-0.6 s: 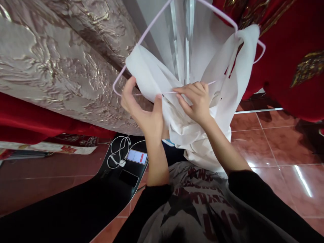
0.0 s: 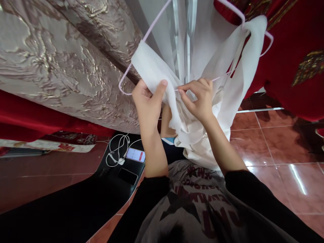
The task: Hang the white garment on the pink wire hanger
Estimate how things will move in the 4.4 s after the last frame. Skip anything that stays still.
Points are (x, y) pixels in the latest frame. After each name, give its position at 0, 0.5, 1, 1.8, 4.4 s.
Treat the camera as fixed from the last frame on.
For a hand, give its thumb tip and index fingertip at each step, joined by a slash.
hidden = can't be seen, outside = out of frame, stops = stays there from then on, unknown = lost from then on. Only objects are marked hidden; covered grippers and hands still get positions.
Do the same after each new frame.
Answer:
pink wire hanger: (195, 85) (196, 84) (186, 86) (192, 87) (199, 85)
left hand: (164, 78)/(159, 81) (93, 75)/(84, 63) (142, 89)/(155, 88) (146, 88)/(157, 94) (156, 89)/(165, 95)
right hand: (180, 90)/(178, 91) (182, 89)/(181, 91) (177, 91)/(175, 90) (238, 81)/(230, 91) (270, 64)/(257, 59)

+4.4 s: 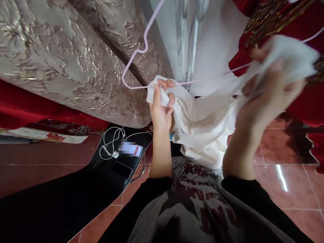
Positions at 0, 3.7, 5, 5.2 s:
pink wire hanger: (205, 79) (203, 67) (189, 79) (187, 79)
left hand: (157, 80)/(167, 88) (152, 47)/(151, 32) (151, 82)/(147, 73) (138, 75)/(152, 83)
right hand: (288, 61)/(275, 54) (211, 42)/(207, 47) (182, 86)/(174, 81) (200, 82)/(191, 75)

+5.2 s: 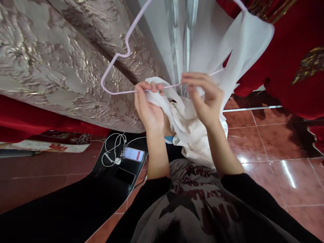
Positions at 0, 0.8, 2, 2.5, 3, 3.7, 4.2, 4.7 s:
white garment: (196, 128) (197, 123) (200, 124) (203, 123) (203, 125) (201, 126) (193, 124) (191, 124)
pink wire hanger: (182, 83) (190, 85) (196, 85) (198, 84) (200, 83) (201, 82) (204, 81) (204, 83)
left hand: (135, 82)/(149, 89) (137, 84)/(150, 97) (139, 85)/(151, 96) (140, 85)/(152, 97) (139, 85)/(152, 96) (144, 84)/(155, 96) (137, 99)/(128, 92) (130, 60)/(131, 36)
right hand: (194, 85)/(186, 78) (216, 89)/(220, 82) (231, 73)/(231, 67) (282, 8)/(271, 29) outside/(313, 32) (232, 87)/(229, 75) (199, 79)/(200, 76) (198, 84)/(197, 80)

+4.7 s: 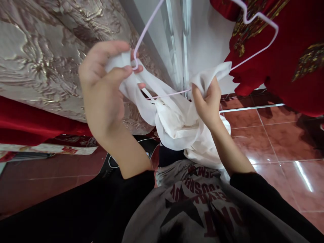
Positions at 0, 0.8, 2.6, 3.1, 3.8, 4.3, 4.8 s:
white garment: (190, 125) (203, 124) (197, 120) (197, 121) (196, 123) stops
pink wire hanger: (200, 86) (203, 76) (197, 79) (195, 74) (196, 81) (199, 80) (199, 81)
left hand: (131, 68)/(131, 48) (135, 50)/(142, 51) (133, 60)/(143, 59) (151, 72)/(119, 47) (123, 77)/(94, 39) (119, 90)/(110, 73) unknown
right hand: (195, 87)/(195, 82) (280, 66)/(280, 65) unknown

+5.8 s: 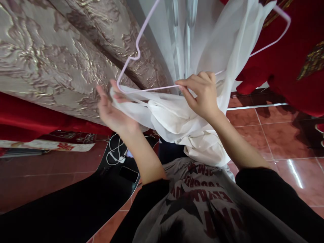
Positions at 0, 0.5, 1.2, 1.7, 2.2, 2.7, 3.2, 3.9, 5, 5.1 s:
white garment: (197, 123) (199, 120) (203, 118) (204, 116) (202, 120) (195, 122) (193, 119) (197, 118) (198, 114) (198, 112)
pink wire hanger: (200, 80) (181, 83) (185, 83) (186, 83) (188, 82) (208, 75) (209, 78) (206, 72) (203, 64) (197, 62)
left hand: (102, 97)/(102, 83) (135, 82)/(148, 91) (138, 78)/(149, 94) (139, 79)/(150, 93) (143, 78)/(153, 93) (148, 102)/(141, 89) unknown
right hand: (180, 89)/(175, 85) (225, 77)/(247, 59) (236, 75)/(234, 88) outside (258, 58)/(233, 61) (197, 79)/(202, 89) (195, 82)/(199, 90) (217, 72)/(211, 73) unknown

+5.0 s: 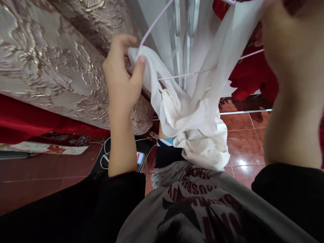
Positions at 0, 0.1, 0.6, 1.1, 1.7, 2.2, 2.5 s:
white garment: (197, 118) (198, 116) (197, 126) (196, 128) (199, 126) (194, 127) (194, 126)
pink wire hanger: (202, 72) (197, 69) (198, 80) (193, 85) (196, 85) (189, 88) (184, 88)
left hand: (146, 65)/(139, 45) (148, 71)/(140, 47) (152, 89)/(124, 79) (169, 96)/(164, 91) (150, 65)/(149, 64) (136, 98)/(134, 90) (147, 92)/(156, 96)

